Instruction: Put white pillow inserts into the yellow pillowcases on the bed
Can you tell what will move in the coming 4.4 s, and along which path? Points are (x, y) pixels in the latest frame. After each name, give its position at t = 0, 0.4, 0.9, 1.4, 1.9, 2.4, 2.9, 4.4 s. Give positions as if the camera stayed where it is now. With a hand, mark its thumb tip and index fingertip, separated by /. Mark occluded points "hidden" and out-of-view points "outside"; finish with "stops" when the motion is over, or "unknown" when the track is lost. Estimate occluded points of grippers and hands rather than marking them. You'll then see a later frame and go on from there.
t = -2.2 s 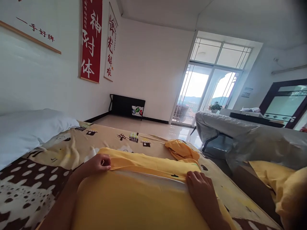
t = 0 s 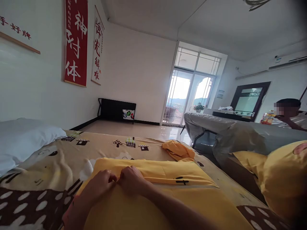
yellow rabbit-print pillowcase with white pillow insert: (154, 195) (154, 196) (152, 195) (151, 197) (150, 196) (152, 196) (160, 195) (161, 194)
left hand: (116, 181)/(112, 188) (116, 183)/(113, 186) (128, 181)/(129, 184) (131, 176)/(133, 177) (131, 172)/(132, 180) (140, 175)/(134, 179) (152, 179)/(152, 177) (162, 178)/(159, 185)
right hand: (121, 181)/(120, 183) (130, 179)/(129, 177) (133, 185)/(133, 184) (137, 184)/(136, 186) (149, 181)/(150, 184) (161, 184)/(161, 188) (169, 188)/(164, 185) (173, 188)/(174, 195)

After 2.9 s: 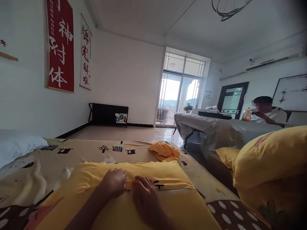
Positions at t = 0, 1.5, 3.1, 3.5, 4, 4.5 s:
yellow rabbit-print pillowcase with white pillow insert: (129, 198) (129, 196) (140, 209) (136, 206) (143, 187) (136, 191)
left hand: (122, 183)/(125, 181) (133, 181)/(128, 188) unknown
right hand: (138, 190)/(133, 187) (143, 189)/(143, 196) (163, 186)/(162, 192) (174, 186)/(175, 189) (184, 180)/(183, 179) (165, 172)/(164, 176)

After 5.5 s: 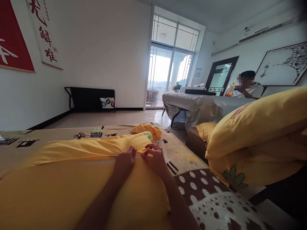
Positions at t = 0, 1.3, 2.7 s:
left hand: (135, 151)/(134, 154) (145, 153)/(145, 156) (146, 153)/(145, 157)
right hand: (145, 155)/(144, 158) (148, 155)/(148, 158) (153, 158)/(153, 161)

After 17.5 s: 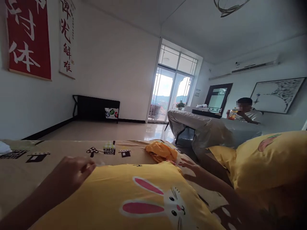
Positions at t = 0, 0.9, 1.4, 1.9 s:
yellow rabbit-print pillowcase with white pillow insert: (132, 199) (135, 212) outside (132, 222)
left hand: (93, 163)/(90, 166) (126, 173)/(132, 170) (124, 188)/(124, 179) (82, 211)/(82, 217)
right hand: (178, 168)/(177, 162) outside outside/(155, 216) (210, 210)/(196, 194)

